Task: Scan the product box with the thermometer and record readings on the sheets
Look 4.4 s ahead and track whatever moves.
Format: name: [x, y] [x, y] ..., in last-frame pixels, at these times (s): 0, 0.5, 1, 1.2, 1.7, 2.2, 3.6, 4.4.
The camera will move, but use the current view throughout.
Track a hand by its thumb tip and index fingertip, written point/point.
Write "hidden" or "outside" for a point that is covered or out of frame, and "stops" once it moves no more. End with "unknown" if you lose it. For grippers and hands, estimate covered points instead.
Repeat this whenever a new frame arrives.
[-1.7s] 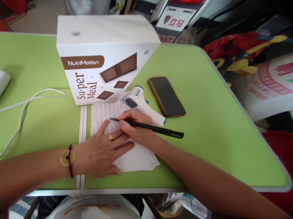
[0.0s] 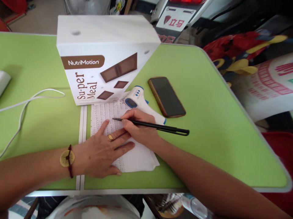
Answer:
black pen: [152, 125] [151, 126] [143, 131] [135, 137] [129, 142] stops
white NutriMotion product box: [103, 63] [103, 63] [103, 63] [103, 63] [97, 73] [109, 80] stops
white and blue infrared thermometer: [141, 103] [141, 103] [141, 103] [141, 103] [135, 109] [131, 150] [128, 146] [127, 143]
left hand: [121, 172]/[133, 144] [121, 172]/[134, 144] [127, 173]/[133, 143] [136, 157]/[126, 129] [92, 104]/[78, 75] [96, 100]/[85, 88] [98, 102]/[85, 88] [99, 103]/[85, 88]
right hand: [125, 121]/[123, 122] [125, 122]/[123, 124] [127, 119]/[119, 116] [129, 120]/[117, 118] [130, 114]/[136, 108] [116, 149]/[115, 137] [113, 145]/[114, 145] [114, 146]/[114, 145]

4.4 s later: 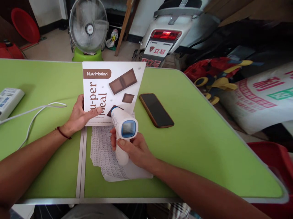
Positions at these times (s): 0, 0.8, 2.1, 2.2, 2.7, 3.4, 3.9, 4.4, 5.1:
black pen: [128, 140] [128, 140] [128, 140] [128, 140] [128, 140] [146, 137] [148, 136] [146, 137] [148, 132]
white NutriMotion product box: [111, 92] [111, 93] [103, 84] [106, 79] stops
white and blue infrared thermometer: [124, 130] [123, 130] [134, 114] [134, 114] [139, 113] stops
left hand: [103, 108]/[91, 98] [104, 109]/[92, 98] [93, 103]/[72, 78] [95, 104]/[71, 78] [110, 126]/[117, 120] [107, 118]/[107, 119] [106, 120]/[105, 115] [104, 122]/[106, 117] [105, 123]/[106, 117]
right hand: [116, 139]/[116, 143] [116, 139]/[116, 142] [131, 121]/[138, 114] [131, 120]/[138, 114] [125, 134]/[126, 127] [133, 130]/[135, 122] [128, 128]/[125, 122] [124, 129]/[121, 126] [124, 126]/[123, 126]

